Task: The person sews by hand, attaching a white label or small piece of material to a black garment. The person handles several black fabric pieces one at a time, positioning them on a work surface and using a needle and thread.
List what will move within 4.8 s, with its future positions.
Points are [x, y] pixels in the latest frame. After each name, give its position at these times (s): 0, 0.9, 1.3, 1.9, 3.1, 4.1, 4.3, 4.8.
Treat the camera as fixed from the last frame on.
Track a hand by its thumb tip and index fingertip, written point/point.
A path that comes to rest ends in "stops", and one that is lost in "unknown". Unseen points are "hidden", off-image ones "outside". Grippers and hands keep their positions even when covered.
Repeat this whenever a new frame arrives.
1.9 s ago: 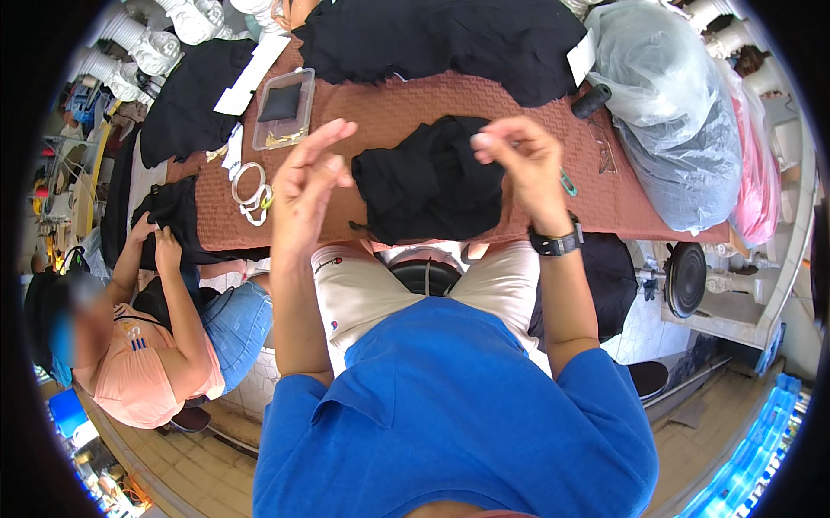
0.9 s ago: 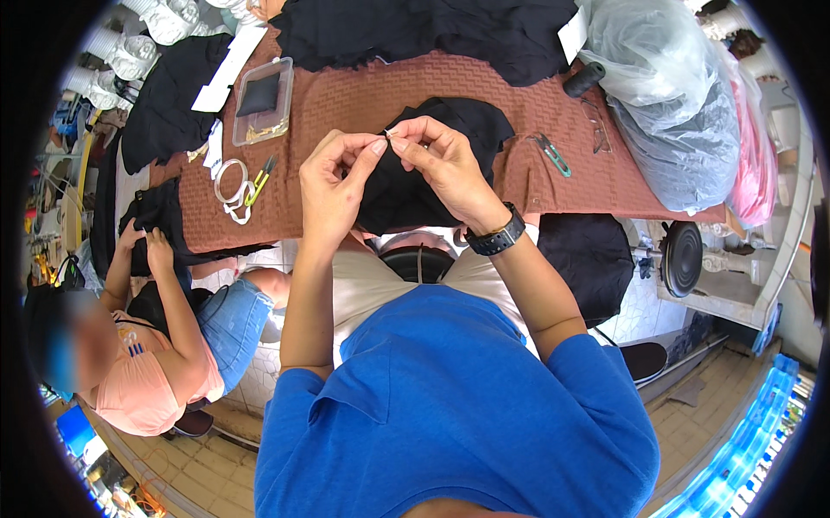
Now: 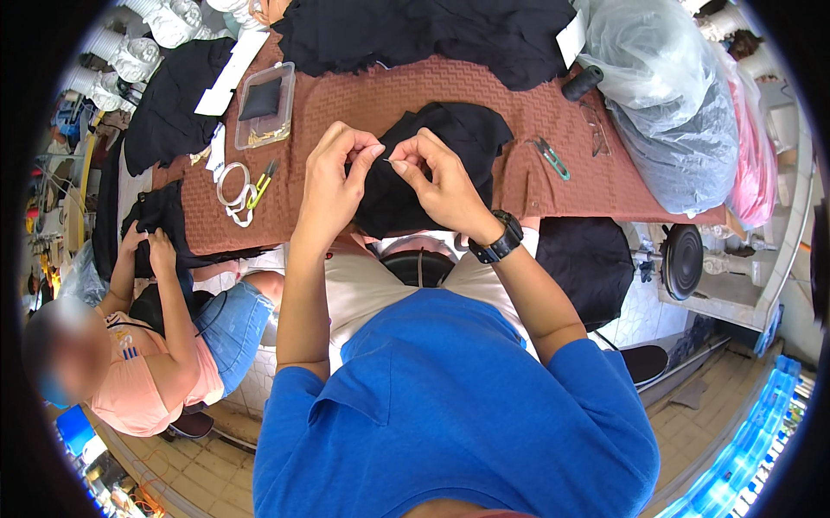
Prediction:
sewing needle with thread: [386, 159] [409, 152] [410, 147] [403, 158] outside [248, 84] hidden hidden
left hand: [378, 149]/[374, 147] [404, 155]/[406, 150] [406, 150]/[404, 141] [409, 163]/[406, 158] [338, 207]/[334, 208] [283, 301]/[282, 305] [289, 295]/[286, 297] [315, 199]/[295, 177]
right hand: [399, 163]/[399, 160] [414, 158]/[412, 156] [408, 154]/[409, 149] [409, 160]/[409, 157] outside [257, 99]/[259, 95] [256, 100]/[249, 85] [436, 186]/[430, 166]

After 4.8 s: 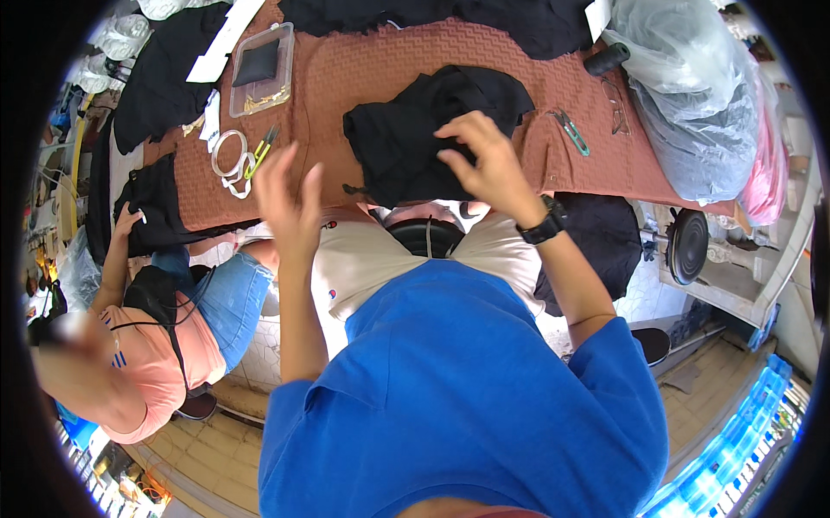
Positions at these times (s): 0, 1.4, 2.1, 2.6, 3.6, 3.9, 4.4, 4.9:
black garment with small gold tag: [421, 133] [440, 132] [448, 90] [461, 39] [474, 2] [461, 102] [446, 130] [413, 119]
small piece of white tape: hidden [442, 103] [442, 103] [442, 103] [442, 103] [442, 103] [442, 103] [501, 113]
left hand: [317, 170]/[294, 147] [358, 164]/[348, 143] [250, 65]/[265, 51] [155, 55]/[168, 32] [178, 16]/outside [261, 162]/[262, 145] [366, 144]/[365, 120] [498, 127]/[495, 96]
right hand: [450, 155]/[444, 134] [585, 127]/[605, 129] [606, 53]/[591, 64] [664, 43]/[645, 45] [702, 29]/[688, 18] [618, 127]/[617, 115] [550, 134]/[552, 127] [504, 103]/[505, 100]

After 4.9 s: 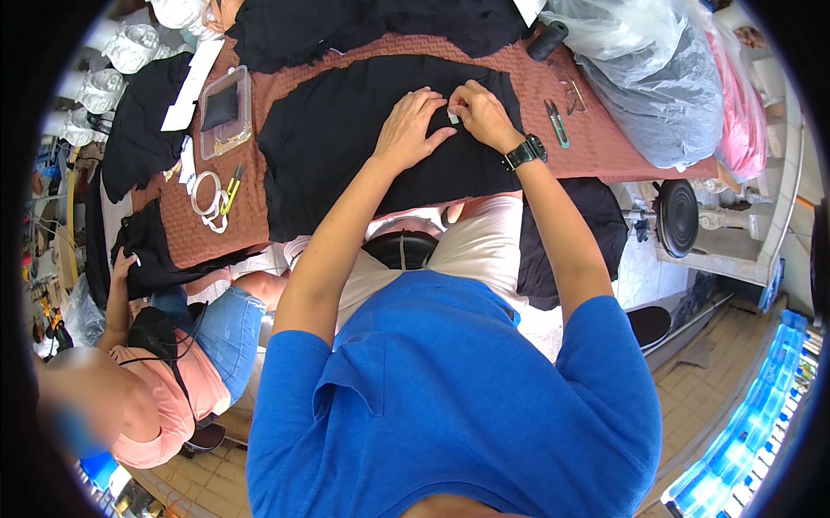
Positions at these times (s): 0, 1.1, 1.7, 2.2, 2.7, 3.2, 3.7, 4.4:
black garment with small gold tag: [370, 136] [367, 134] [367, 139] [370, 136] [381, 150] [384, 136] stops
small piece of white tape: [453, 117] [451, 119] [463, 106] [464, 104] [304, 104] [256, 101] [247, 108] hidden
left hand: [451, 130]/[444, 100] [450, 139]/[447, 118] [447, 126]/[451, 114] [455, 115]/[455, 113] [341, 165]/[338, 153] [301, 231]/[297, 222] [292, 229]/[285, 218] [427, 200]/[425, 179]
right hand: [455, 106]/[456, 103] [463, 119]/[463, 116] [472, 118]/[474, 104] [473, 118]/[474, 104] [311, 98]/[313, 95] [254, 101]/[262, 101] [248, 113]/[275, 84] [494, 103]/[499, 105]

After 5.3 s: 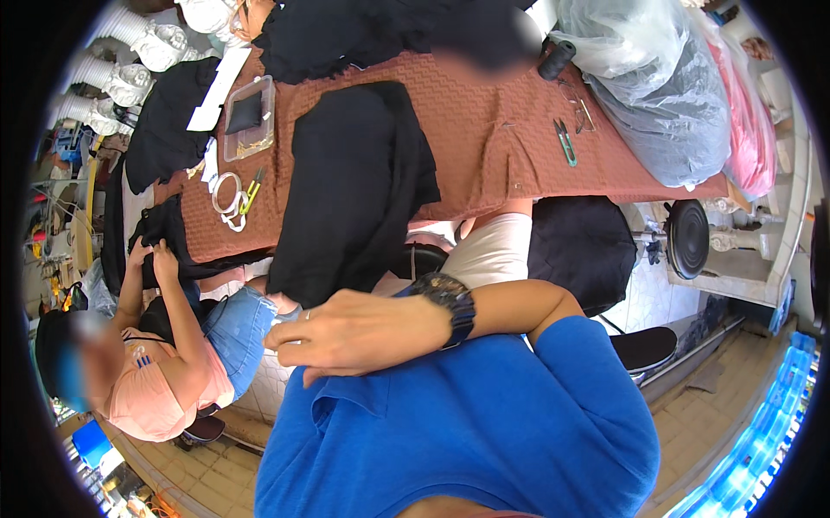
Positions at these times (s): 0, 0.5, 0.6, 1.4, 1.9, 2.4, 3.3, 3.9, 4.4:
black garment with small gold tag: [353, 188] [345, 138] [368, 149] [397, 113] [385, 82] [380, 64] [574, 269] [603, 250] [560, 256]
left hand: [346, 170]/[368, 152] [272, 164]/[319, 142] [265, 168]/[314, 147] [233, 121]/[236, 119] [211, 77]/[226, 70] [190, 81]/[198, 65] [413, 262]/[415, 249] [535, 308]/[536, 303] [526, 322]/[542, 313]
right hand: [316, 380]/[302, 361] [468, 96]/[388, 111] [509, 71]/[446, 55] [589, 21]/[568, 18] outside outside [778, 293]/[782, 284] [705, 260]/[712, 257] [635, 266]/[646, 265]

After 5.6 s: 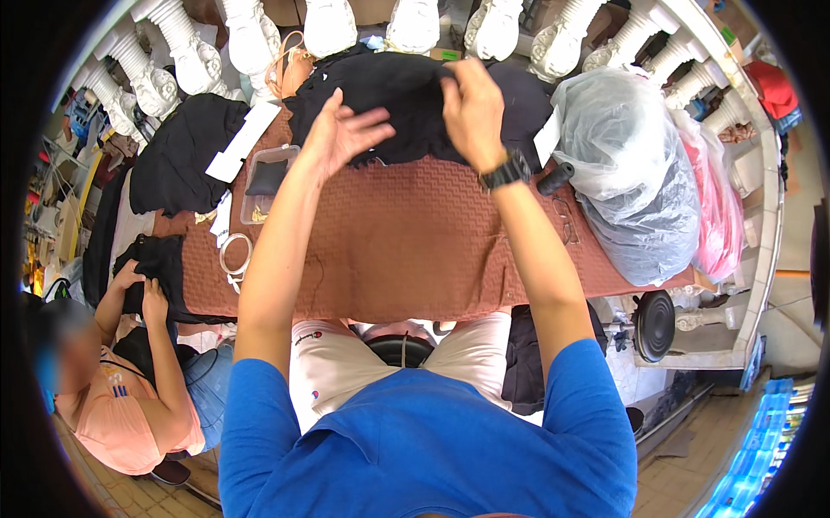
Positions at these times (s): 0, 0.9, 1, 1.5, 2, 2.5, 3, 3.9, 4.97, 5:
black sleeveless top: [412, 104] [373, 337] [412, 417] [416, 276] [410, 265] [409, 265] [412, 284] [427, 271] [422, 260] [420, 262]
white notched card template: [547, 136] [547, 136] [547, 136] [547, 136] [547, 136] [547, 136] [547, 136] [547, 136] [536, 142] [527, 154]
left hand: [342, 89]/[357, 104] [196, 319]/[194, 290] [168, 359]/[158, 331] [334, 187]/[340, 148] [290, 307]/[284, 308] [309, 319]/[313, 327] [312, 291]/[296, 281] [460, 183]/[453, 178] [458, 175]/[457, 176] [454, 164]/[454, 172]
right hand: [446, 84]/[444, 71] [549, 337]/[564, 306] [590, 407]/[596, 380] [492, 186]/[494, 171] [546, 276]/[550, 282] [518, 301]/[512, 314] [528, 272]/[534, 268] [480, 187]/[485, 185] [523, 167]/[524, 162] [510, 183]/[511, 176]

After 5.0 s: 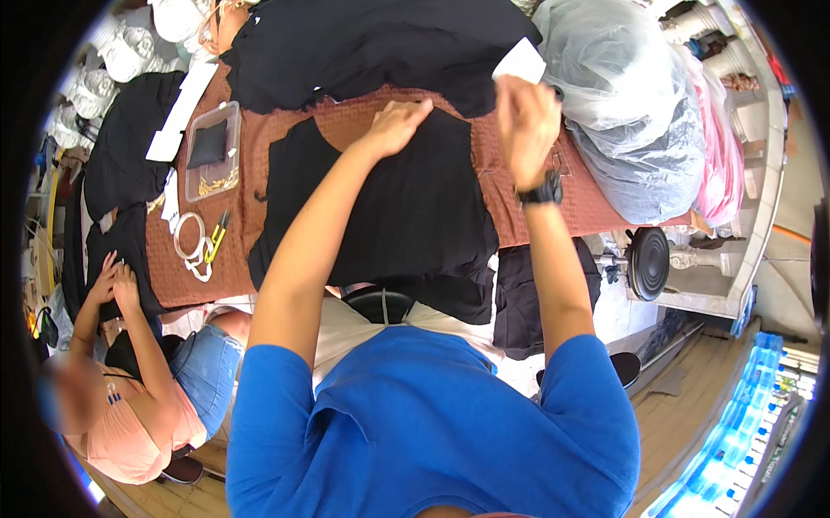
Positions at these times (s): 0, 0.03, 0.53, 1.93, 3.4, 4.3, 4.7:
black sleeveless top: [389, 207] [387, 210] [366, 223] [380, 241] stops
white notched card template: [520, 62] [509, 75] [394, 177] [404, 165] hidden [404, 166] [403, 166]
left hand: [428, 104]/[427, 105] [421, 92]/[424, 101] [377, 141]/[365, 108] [376, 195]/[365, 164] [385, 198]/[378, 159] [396, 225]/[393, 178] [394, 226]/[393, 178]
right hand: [504, 92]/[506, 86] [490, 110]/[490, 102] [434, 140]/[431, 127] [413, 127]/[416, 111] unknown

